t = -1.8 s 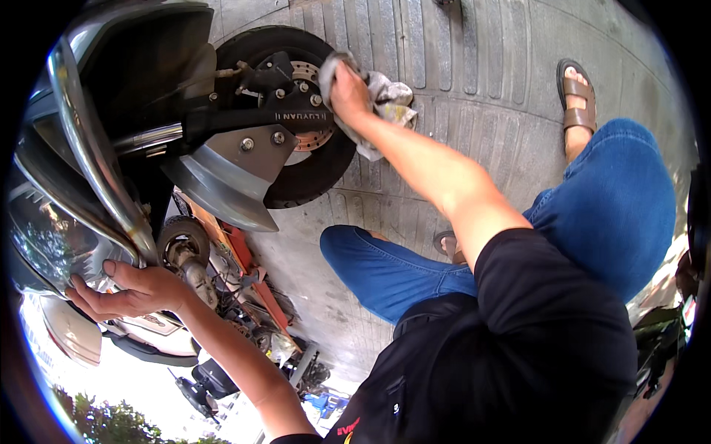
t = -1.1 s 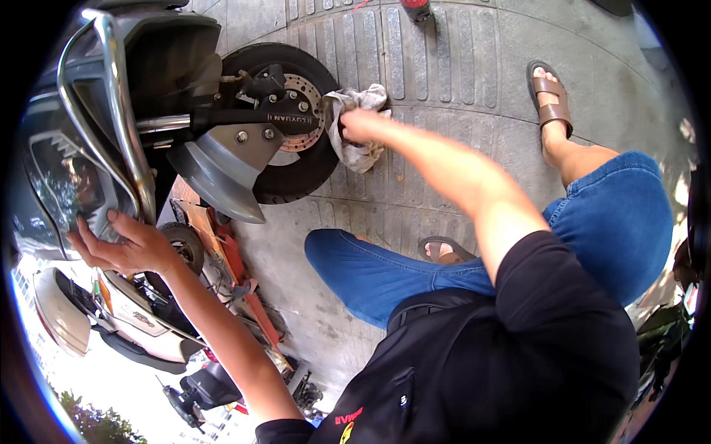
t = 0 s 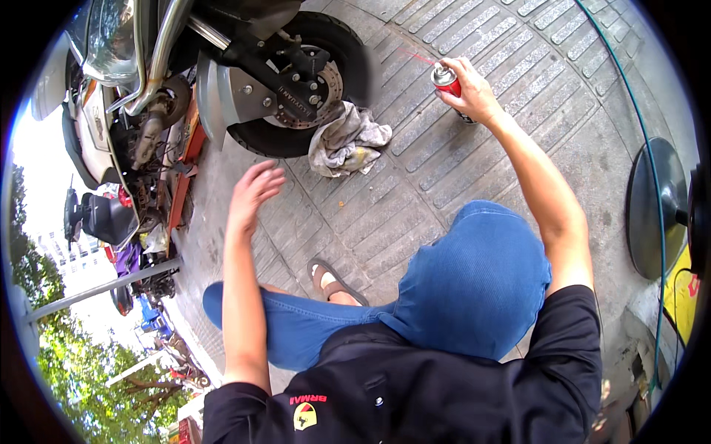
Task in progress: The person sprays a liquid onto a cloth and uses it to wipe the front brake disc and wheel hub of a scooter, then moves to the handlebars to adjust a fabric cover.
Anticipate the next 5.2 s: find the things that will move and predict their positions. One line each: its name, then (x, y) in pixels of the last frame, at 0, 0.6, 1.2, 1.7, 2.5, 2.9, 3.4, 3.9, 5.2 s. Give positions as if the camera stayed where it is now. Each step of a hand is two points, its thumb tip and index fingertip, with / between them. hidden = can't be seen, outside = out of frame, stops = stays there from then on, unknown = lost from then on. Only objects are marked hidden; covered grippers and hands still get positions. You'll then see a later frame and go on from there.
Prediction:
dirty grey cloth rag: (348, 142) (348, 142) (348, 142) (348, 142) (353, 138) (357, 133) (354, 128) (348, 129) (347, 130)
red and black spray can: (451, 89) (403, 115) (393, 104) (401, 115) (401, 117) (438, 89) (499, 80) stops
left hand: (267, 171)/(271, 162) (378, 191)/(374, 178) (375, 191)/(371, 179) (345, 156)/(349, 158) (324, 125)/(335, 124) (327, 134)/(335, 130) (331, 141)/(344, 136) (294, 190)/(302, 182) (318, 232)/(323, 216)
right hand: (441, 93)/(439, 60) (379, 111)/(371, 77) (371, 98)/(360, 68) (381, 113)/(370, 83) (383, 115)/(372, 85) (424, 80)/(429, 49) (407, 115)/(410, 90) (351, 71)/(357, 67) (336, 58)/(330, 60)

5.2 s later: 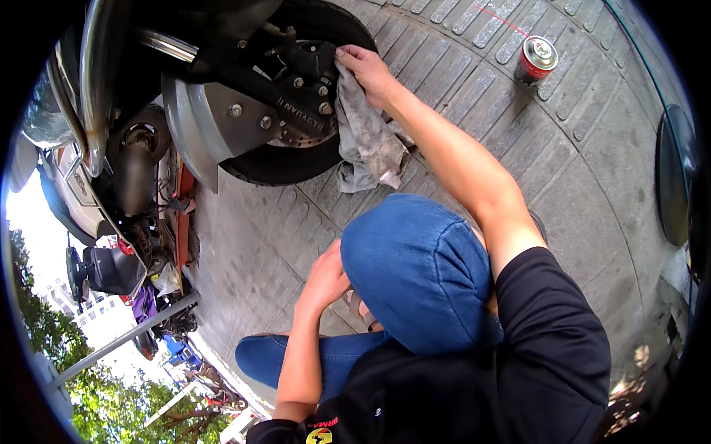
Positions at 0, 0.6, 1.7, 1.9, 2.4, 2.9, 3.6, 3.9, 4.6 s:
dirty grey cloth rag: (367, 139) (362, 149) (376, 148) (368, 147) (383, 142) (387, 145) (323, 178) (234, 183) (211, 181)
red and black spray can: (534, 61) (534, 61) (534, 61) (534, 61) (534, 61) (534, 61) (534, 61) (530, 57) (392, 247)
left hand: (356, 267)/(357, 246) (341, 273)/(337, 249) (284, 291)/(280, 262) (292, 264)/(291, 236) (297, 260)/(296, 231) (298, 257)/(296, 230) (214, 249)/(220, 244) (149, 225)/(151, 223) (303, 350)/(311, 351)
right hand: (337, 52)/(329, 56) (354, 82)/(342, 82) (361, 90)/(345, 86) (349, 112)/(340, 107) (364, 88)/(371, 81) (319, 176)/(323, 170) (534, 77)/(538, 27) (527, 68)/(533, 29) (398, 276)/(403, 199)

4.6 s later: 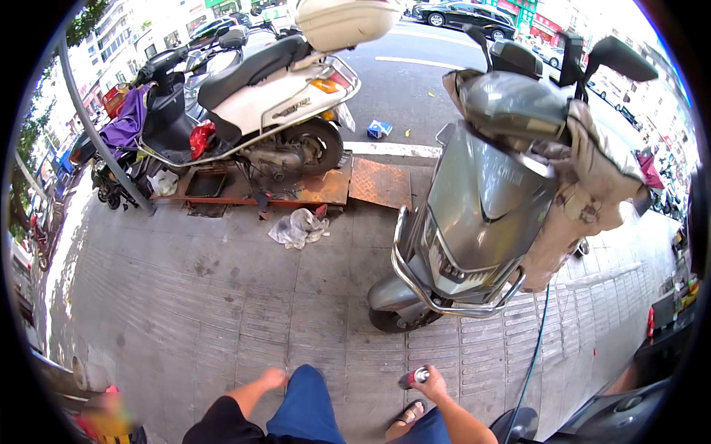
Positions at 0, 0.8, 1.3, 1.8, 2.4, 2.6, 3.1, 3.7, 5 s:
red and black spray can: (414, 377) (195, 258) (311, 225) (359, 213) (349, 221) (349, 221) (349, 221) (349, 221) hidden
left hand: (288, 381)/(286, 383) (231, 278)/(251, 280) (251, 234)/(258, 235) (218, 294)/(222, 304) (228, 279)/(231, 287) (201, 263)/(206, 268) (219, 189)/(234, 192) (481, 222)/(496, 236) (523, 59)/(511, 60)
right hand: (411, 385)/(425, 369) (197, 268)/(228, 240) (303, 232)/(318, 216) (357, 217)/(365, 208) (346, 234)/(352, 230) (316, 245)/(322, 251) (193, 191)/(203, 181) (507, 433)/(504, 428) (624, 212)/(621, 211)

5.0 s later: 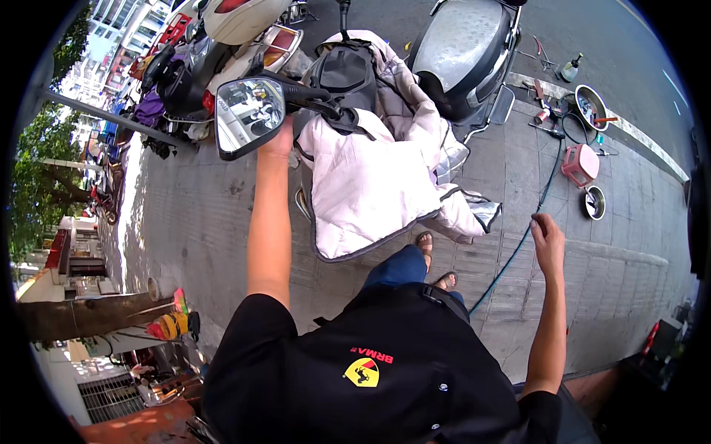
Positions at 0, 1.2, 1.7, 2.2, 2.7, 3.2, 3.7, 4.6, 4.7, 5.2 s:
pink and beige quilted scooter cover: (378, 178) (381, 194) (371, 184) (370, 185) (370, 185) (369, 184) (367, 185) (369, 177) (367, 177) (377, 192)
left hand: (258, 98)/(273, 82) (317, 159)/(316, 134) (329, 139)/(313, 129) (299, 135)/(301, 136) (292, 133)/(293, 128) (298, 131)/(298, 124) (302, 126)/(299, 126) (319, 131)/(308, 117) (320, 133)/(309, 119) (316, 141)/(308, 132)
right hand: (532, 223)/(534, 218) (332, 159)/(341, 160) (340, 103)/(336, 99) (347, 89)/(351, 91) (329, 80)/(330, 85) (354, 92)/(360, 94) (339, 111)/(330, 106) (357, 108)/(384, 105) (375, 99)/(403, 94) (418, 66)/(418, 58)

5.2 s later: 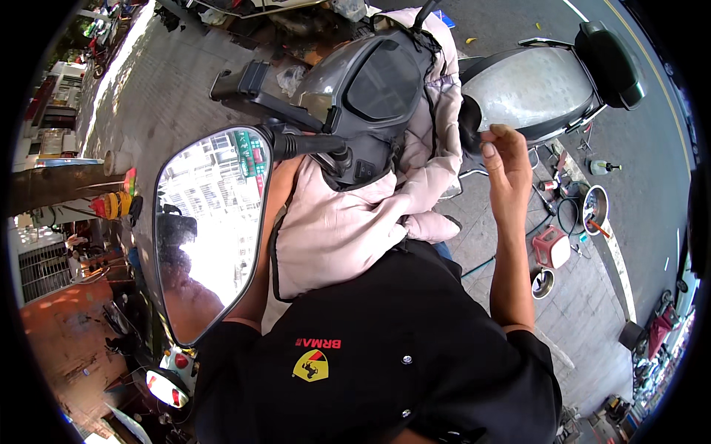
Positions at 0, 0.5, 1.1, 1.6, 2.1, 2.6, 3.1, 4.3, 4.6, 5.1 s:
pink and beige quilted scooter cover: (350, 228) (343, 251) (323, 302) (482, 216) (503, 190) (441, 139) (406, 116) (428, 118) stops
left hand: (310, 158)/(307, 137) (281, 203)/(282, 180) (265, 264)/(263, 255) (444, 290)/(436, 260) (524, 255)/(520, 226) (426, 141)/(410, 136) unknown
right hand: (476, 149)/(483, 134) (377, 216)/(387, 204) (360, 286)/(354, 281) (533, 172)/(524, 171) (580, 138)/(563, 127) (483, 182)/(481, 165) (402, 160)/(399, 153) (527, 241)/(525, 241) (541, 211)/(539, 212) (543, 184)/(544, 194)

